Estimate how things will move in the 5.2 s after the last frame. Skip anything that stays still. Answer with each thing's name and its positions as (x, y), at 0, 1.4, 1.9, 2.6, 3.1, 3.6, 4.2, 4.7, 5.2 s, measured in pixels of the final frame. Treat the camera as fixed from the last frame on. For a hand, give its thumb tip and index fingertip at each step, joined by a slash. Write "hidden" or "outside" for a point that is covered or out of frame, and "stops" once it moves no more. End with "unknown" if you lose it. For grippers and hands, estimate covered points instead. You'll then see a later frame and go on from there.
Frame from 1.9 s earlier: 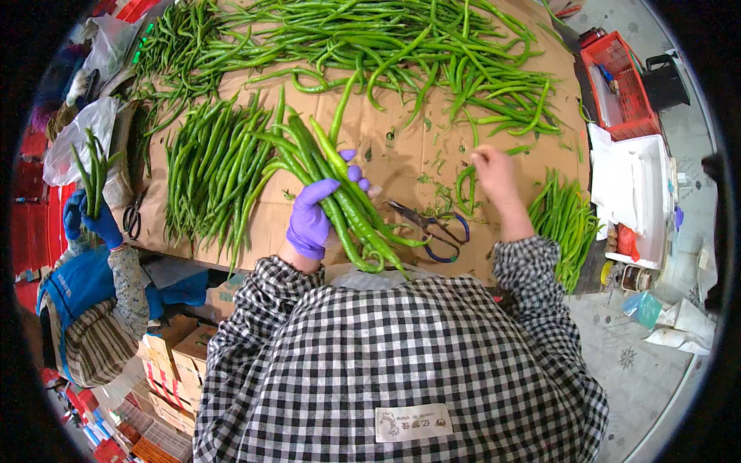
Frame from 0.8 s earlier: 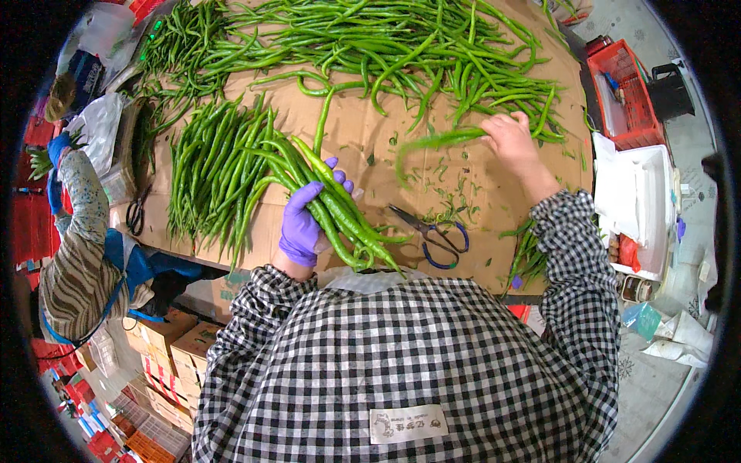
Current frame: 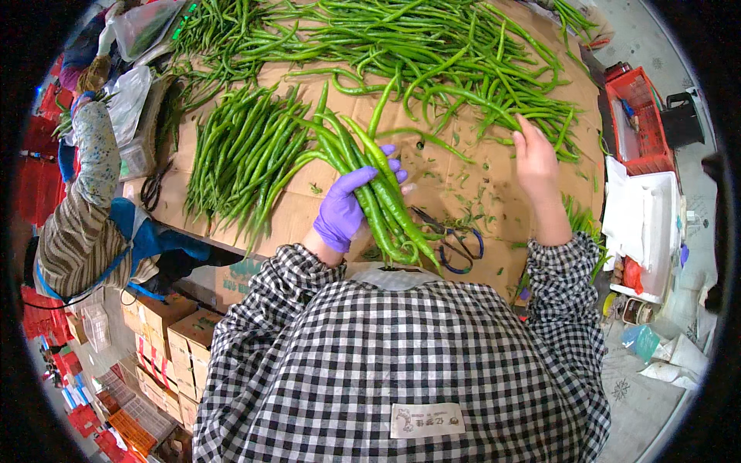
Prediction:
bunch of green chili peppers: (370, 185) (384, 172) (382, 170) (347, 168) (309, 186) (319, 194) (353, 176) (324, 173) (325, 157)
curved green chili pepper: (426, 138) (426, 138) (426, 138) (426, 138) (426, 138) (395, 133) (325, 138) hidden hidden
thin green chili pepper: hidden (400, 153) (419, 160) (564, 220) hidden hidden hidden hidden hidden
left hand: (367, 169)/(389, 148) (410, 189)/(409, 157) (407, 187)/(403, 144) (365, 159)/(349, 135) (303, 168)/(311, 140) (309, 178)/(325, 152) (350, 176)/(373, 148) (300, 151)/(335, 114) (307, 134)/(332, 105)
right hand: (514, 135)/(518, 117) (417, 205)/(423, 200) (402, 215)/(420, 209) (550, 233)/(554, 229) (495, 185)/(498, 182) (414, 139)/(414, 130) (395, 186)/(376, 180) (440, 187)/(442, 165) (451, 230)/(452, 219)

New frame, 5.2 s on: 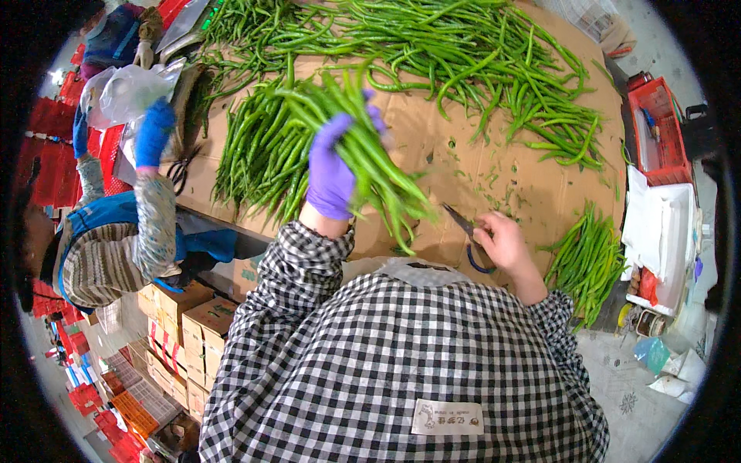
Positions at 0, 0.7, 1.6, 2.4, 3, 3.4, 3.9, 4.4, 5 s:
bunch of green chili peppers: (361, 148) (426, 158) (312, 116) (279, 126) hidden hidden hidden hidden hidden
blue-handled scissors: (474, 235) (469, 227) (464, 227) (460, 224) (468, 226) (468, 225) (469, 229) (465, 230) (466, 235)
pile of aligned green chili peppers: (269, 148) (269, 148) (269, 148) (269, 148) (272, 131) (274, 142) (266, 134) (241, 129) (248, 138)
left hand: (345, 123)/(370, 97) (417, 192)/(420, 159) (310, 161)/(298, 130) (303, 158)/(284, 130) (310, 165)/(311, 123) (346, 177)/(334, 129) (305, 147)/(301, 113) (292, 147)/(274, 109) (285, 130)/(286, 110)
right hand: (479, 231)/(480, 220) (468, 238)/(468, 227) (466, 238)/(467, 228) (457, 238)/(457, 225) (453, 244)/(453, 233) (449, 247)/(449, 236) stops

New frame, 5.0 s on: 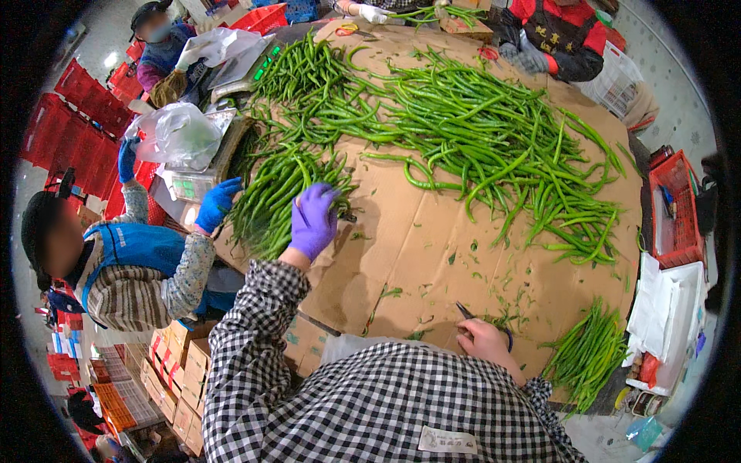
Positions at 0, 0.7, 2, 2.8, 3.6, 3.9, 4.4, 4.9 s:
blue-handled scissors: (477, 324) (469, 310) (468, 320) (474, 314) (482, 331) stops
bunch of green chili peppers: hidden hidden hidden hidden (372, 219) (370, 226) (426, 239) (349, 236)
handful of green chili peppers: (303, 125) (303, 125) (356, 117) (573, 71) hidden hidden hidden hidden
left hand: (330, 208)/(333, 190) (284, 142)/(280, 127) (342, 107)/(344, 104) (517, 104)/(526, 68) (398, 276)/(385, 248) (382, 258)/(369, 246) (398, 261)/(410, 261) (394, 238)/(402, 224)
right hand: (459, 337)/(460, 325) (463, 312)/(465, 302) (467, 303)/(471, 291) (474, 316)/(477, 304) (518, 280)/(521, 282) (487, 271)/(491, 272) (466, 243)/(467, 228) (402, 256)/(406, 252)

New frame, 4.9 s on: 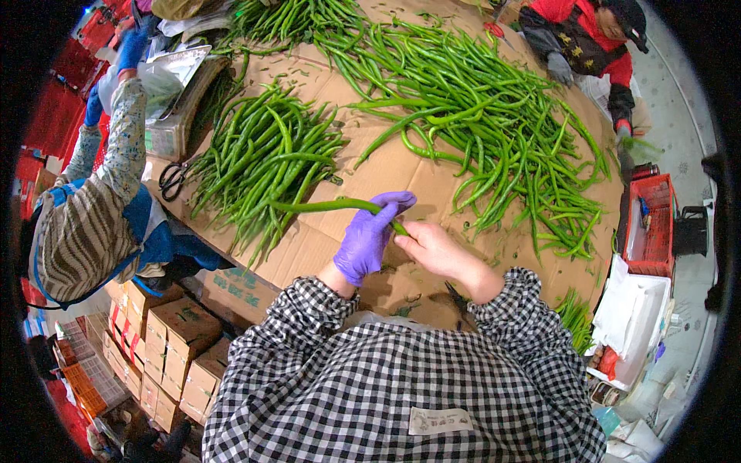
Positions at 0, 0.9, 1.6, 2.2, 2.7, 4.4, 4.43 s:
bunch of green chili peppers: (345, 205) (335, 204) (396, 238) (374, 222) (399, 228) (419, 234) (412, 233)
hooked green chili pepper: hidden hidden hidden (453, 114) (476, 166) hidden hidden
left hand: (394, 209)/(400, 193) (336, 190)/(384, 192) (397, 215)/(429, 209) (386, 225)/(402, 216) (410, 227)/(420, 222) (433, 246)/(437, 240) (423, 241)/(427, 236)
right hand: (400, 229)/(401, 223) (387, 111)/(382, 107) (435, 278)/(425, 265) (486, 116)/(483, 111) (499, 222)/(487, 234) (457, 184)/(460, 183) (454, 187)/(459, 187)

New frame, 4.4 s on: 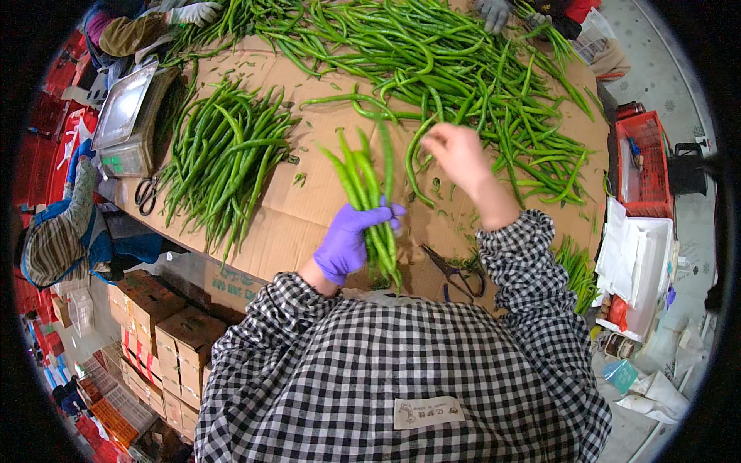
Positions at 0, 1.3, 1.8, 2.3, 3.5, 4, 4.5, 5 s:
bunch of green chili peppers: (370, 203) (362, 204) (374, 194) (352, 204) (365, 204) (380, 204) (387, 207) (376, 201)
long green chili pepper: hidden hidden hidden hidden (477, 151) (429, 180) (386, 161) hidden
left hand: (388, 209)/(394, 203) (369, 207)/(384, 183) (383, 200)/(391, 183) (357, 198)/(369, 184) (375, 201)/(380, 182) (385, 201)/(404, 180) (388, 196)/(406, 178) (375, 200)/(393, 177)
right hand: (419, 146)/(425, 146) (435, 142)/(443, 151) (391, 233)/(411, 228) (446, 181)/(438, 173) (459, 169)/(480, 177) (442, 211)/(435, 221) (436, 196)/(438, 204) (492, 150)/(503, 148)

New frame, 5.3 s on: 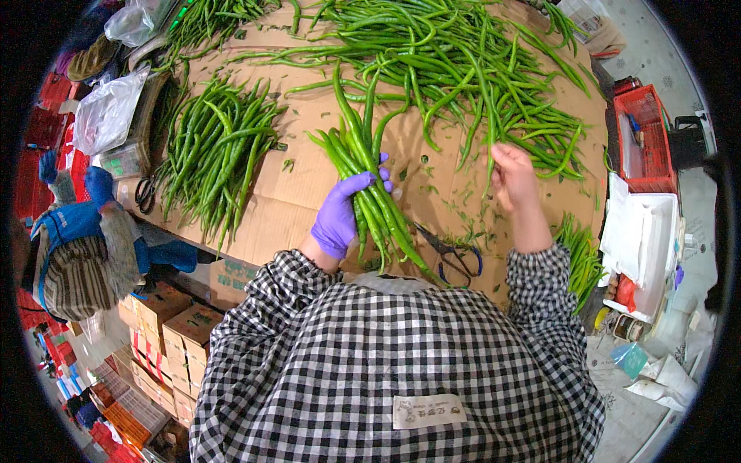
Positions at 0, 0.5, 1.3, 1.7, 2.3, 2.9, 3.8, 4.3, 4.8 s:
bunch of green chili peppers: (367, 179) (383, 184) (378, 194) (367, 140) (383, 170) (295, 160) (275, 161) stops
long green chili pepper: (489, 122) (424, 156) hidden hidden hidden hidden hidden hidden hidden
straight green chili pepper: hidden hidden hidden hidden hidden hidden (506, 152) (500, 134) (364, 159)
left hand: (366, 177)/(384, 155) (379, 157)/(400, 149) (364, 160)/(405, 144) (395, 186)/(391, 151) (368, 218)/(363, 178) (304, 198)/(294, 157) (334, 197)/(330, 163) (378, 214)/(380, 188) (415, 186)/(427, 187)
right hand: (494, 145)/(485, 150) (434, 211)/(429, 184) (452, 199)/(437, 188) (458, 207)/(450, 198) (470, 212)/(465, 205) (464, 213)/(459, 205) (510, 175)/(517, 166) (500, 177)/(500, 173) (461, 167)/(462, 170)

